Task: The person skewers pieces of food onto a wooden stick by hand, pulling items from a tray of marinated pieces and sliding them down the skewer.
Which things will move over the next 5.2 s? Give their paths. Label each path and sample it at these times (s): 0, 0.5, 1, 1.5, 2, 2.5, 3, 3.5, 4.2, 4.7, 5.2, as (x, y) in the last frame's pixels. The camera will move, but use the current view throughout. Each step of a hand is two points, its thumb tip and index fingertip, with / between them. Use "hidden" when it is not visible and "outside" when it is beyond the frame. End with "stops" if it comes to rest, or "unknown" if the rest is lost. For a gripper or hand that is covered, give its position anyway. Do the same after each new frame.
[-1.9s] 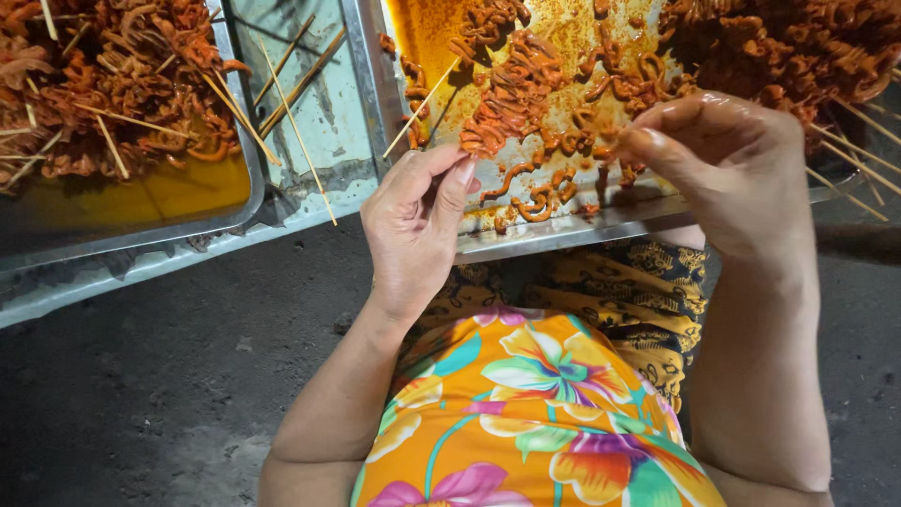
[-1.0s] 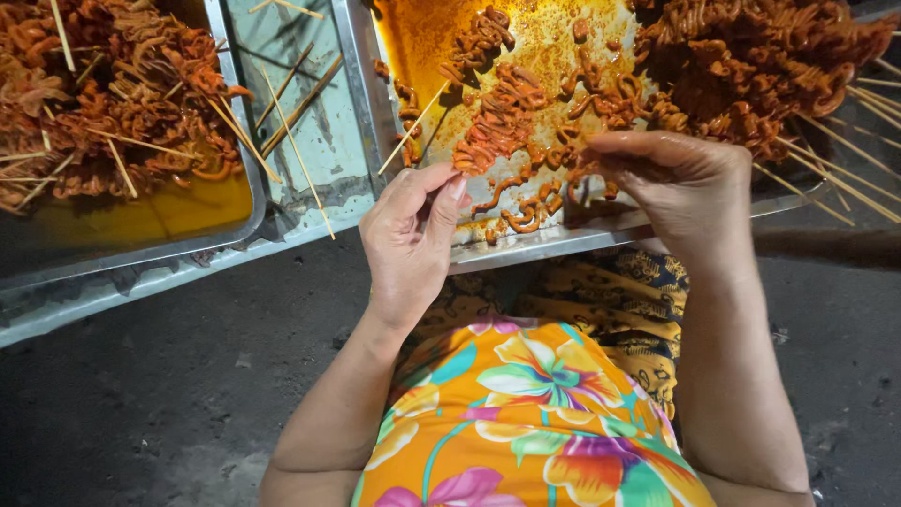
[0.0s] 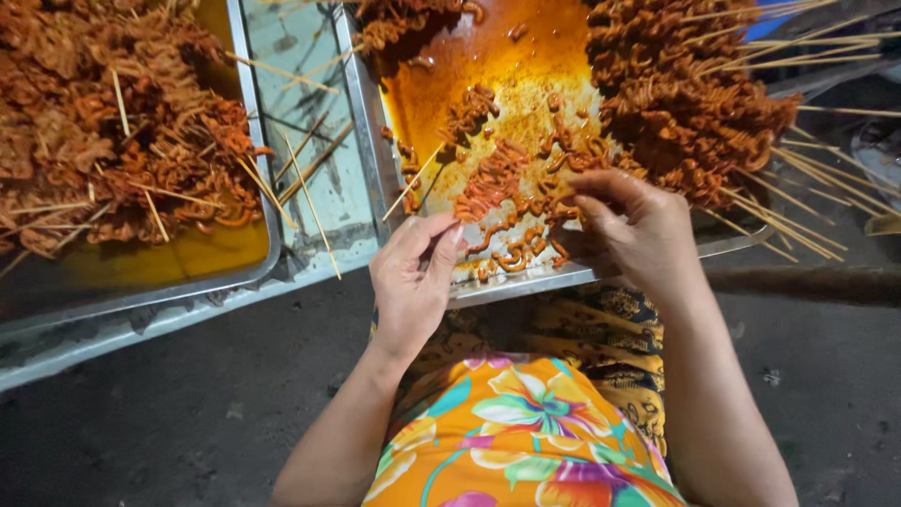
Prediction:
wooden skewer with marinated intestines: (491, 180) (504, 199) (506, 202) (516, 209) (521, 214) (517, 223) (518, 222) (517, 214) stops
left hand: (458, 230)/(456, 220) (463, 236)/(458, 225) (466, 241)/(461, 228) (472, 250)/(469, 237) (472, 254)/(467, 243) (472, 257)/(470, 248) (478, 259)/(473, 250) (473, 251)/(468, 242) stops
right hand: (580, 199)/(573, 178) (577, 217)/(565, 185) (580, 210)/(574, 183) (587, 180)/(587, 163) (589, 166)/(586, 150) (585, 171)/(576, 159) (577, 178)/(575, 166) (583, 182)/(567, 158) (576, 187)/(582, 174) (569, 192)/(564, 182) (570, 186)/(556, 173)

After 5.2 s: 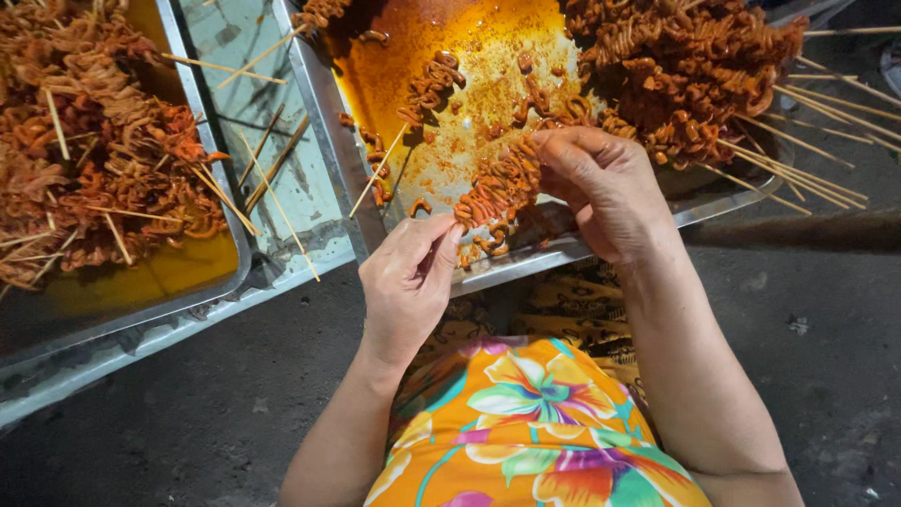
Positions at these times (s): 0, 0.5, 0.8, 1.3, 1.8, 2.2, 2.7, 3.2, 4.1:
right hand: (556, 149)/(541, 137) (576, 162)/(578, 149) (589, 135)/(594, 125) (576, 144)/(574, 133) (567, 150)/(568, 136) (574, 140)/(560, 118) (563, 146)/(565, 138) (569, 158)/(569, 147) (561, 138)/(564, 123)

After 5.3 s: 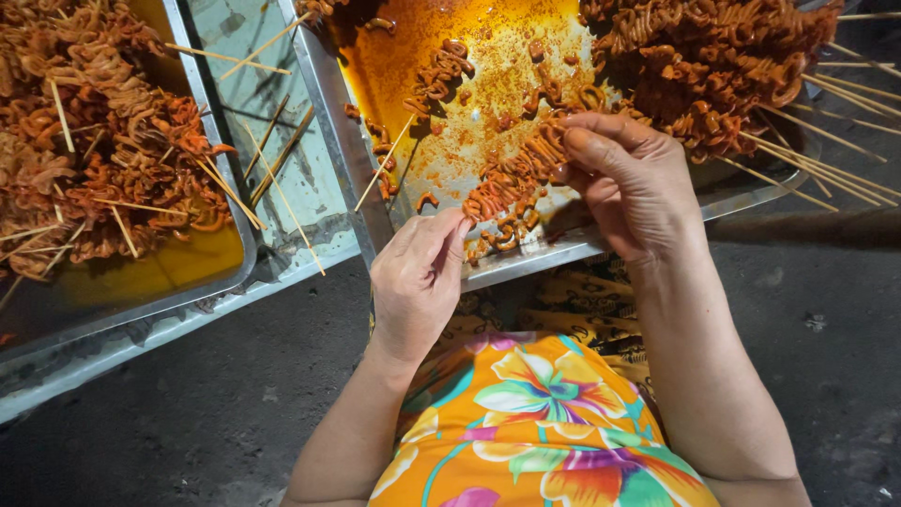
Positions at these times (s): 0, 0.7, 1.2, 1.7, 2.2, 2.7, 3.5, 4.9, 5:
wooden skewer with marinated intestines: (514, 173) (508, 182) (514, 182) (508, 172) (507, 173) (509, 172) (506, 178) (495, 181) (493, 183)
right hand: (583, 137)/(578, 123) (565, 146)/(561, 138) (568, 139)/(556, 121) (577, 140)/(578, 125) (558, 154)/(563, 133) (569, 148)/(567, 126) (558, 137)/(542, 126) (544, 138)/(518, 129) (538, 145)/(515, 135)

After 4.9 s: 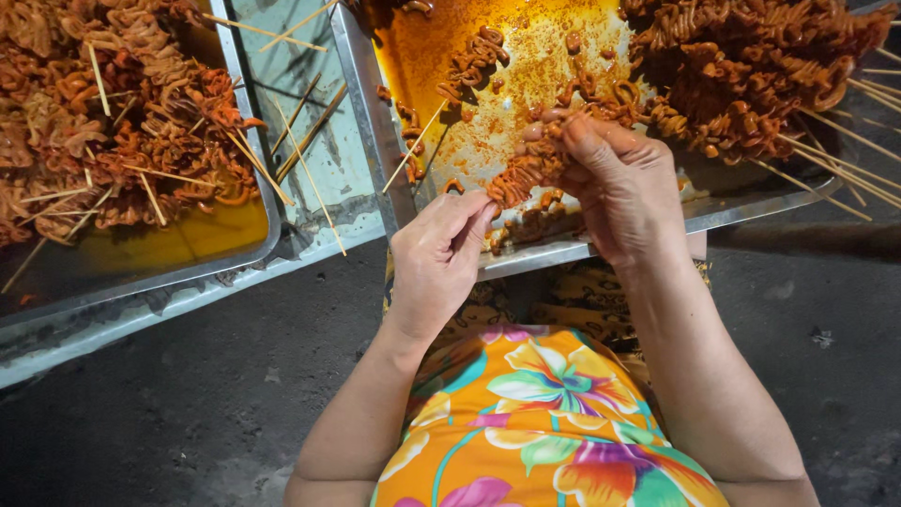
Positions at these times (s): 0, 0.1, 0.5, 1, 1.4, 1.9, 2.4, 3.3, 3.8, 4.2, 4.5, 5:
wooden skewer with marinated intestines: (527, 169) (524, 171) (523, 151) (488, 143) (491, 145) (496, 142) (493, 144) (534, 178) (534, 181) (533, 181) (530, 184) (529, 192)
marinated intestine piece: hidden hidden hidden hidden hidden hidden (607, 174) (596, 149) (593, 146) (587, 145) (582, 157) hidden
left hand: (491, 209)/(486, 202) (492, 210)/(487, 203) (477, 200)/(471, 192) (455, 204)/(447, 192) (457, 202)/(452, 192) (458, 200)/(453, 190) (456, 202)/(451, 193) (489, 217)/(481, 212) (489, 219)/(481, 212) (482, 224)/(474, 216) (477, 227)/(471, 222) (480, 237)/(474, 228)
right hand: (580, 129)/(552, 119) (573, 135)/(549, 125) (623, 119)/(612, 89) (619, 168)/(626, 146) (594, 175)/(606, 164) (642, 154)/(646, 118) (608, 190)/(621, 176) (632, 130)/(629, 117) (626, 140)/(626, 126) (614, 149)/(621, 132) (606, 152)/(605, 139) (602, 156)/(603, 150)

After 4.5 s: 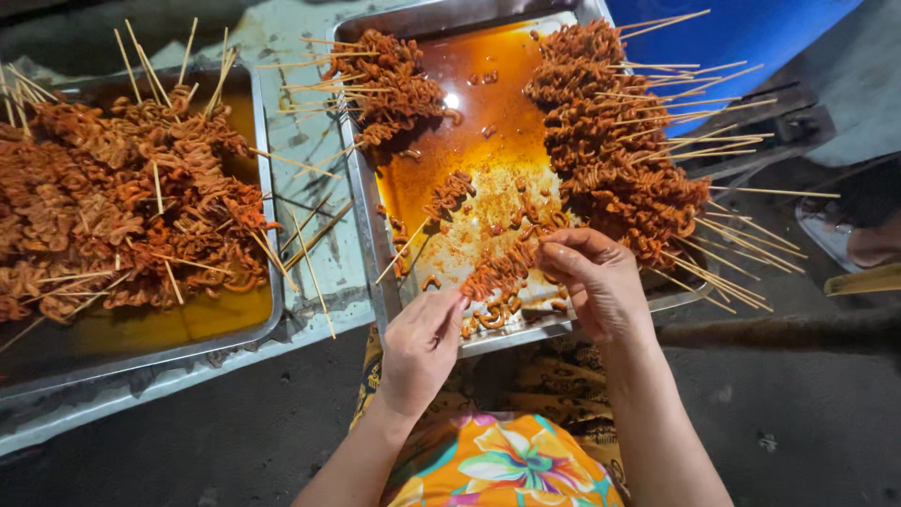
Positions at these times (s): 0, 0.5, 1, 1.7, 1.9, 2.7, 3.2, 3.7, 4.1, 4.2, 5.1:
wooden skewer with marinated intestines: (503, 269) (502, 276) (498, 268) (501, 267) (498, 271) (490, 257) stops
right hand: (558, 248)/(556, 238) (555, 251)/(556, 246) (543, 247)/(545, 237) (548, 241)/(539, 235) (543, 247)/(534, 241) (538, 291)/(521, 263) (554, 277)/(563, 261) (584, 252)/(579, 246) (588, 251)/(578, 248) (584, 255)/(580, 250) (580, 249)/(575, 245)

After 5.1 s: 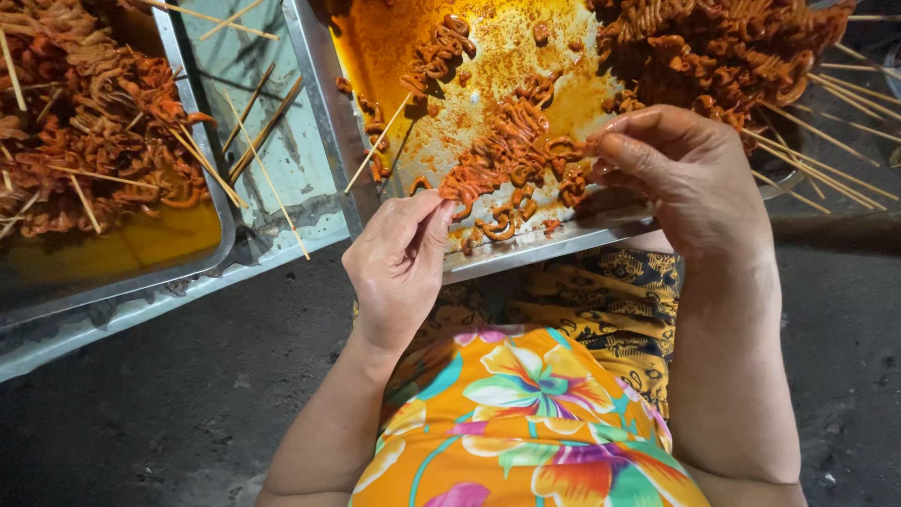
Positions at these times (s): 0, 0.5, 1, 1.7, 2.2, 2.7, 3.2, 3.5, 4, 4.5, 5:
wooden skewer with marinated intestines: (496, 151) (495, 152) (500, 153) (495, 151) (496, 153) (505, 166) (505, 161) (504, 160) (505, 157) (508, 155) (517, 165)
small marinated intestine piece: hidden hidden hidden hidden hidden hidden hidden (559, 185) (591, 163) (592, 165) (598, 141)
left hand: (449, 207)/(438, 200) (451, 203)/(440, 199) (452, 206)/(441, 199) (449, 202)/(438, 194) (449, 205)/(438, 197) (455, 212)/(449, 205) (456, 209)/(448, 202) (455, 210)/(447, 202) (455, 208)/(447, 201) (457, 207)/(449, 202) (463, 211)/(457, 206)
right hand: (614, 135)/(607, 130) (634, 135)/(633, 120) (569, 151)/(577, 141) (653, 153)/(649, 136) (611, 168)/(606, 144) (637, 138)/(641, 117) (587, 189)/(595, 170) (565, 189)/(570, 174) (603, 167)/(604, 155) (598, 157)/(602, 144) (615, 134)/(619, 113)

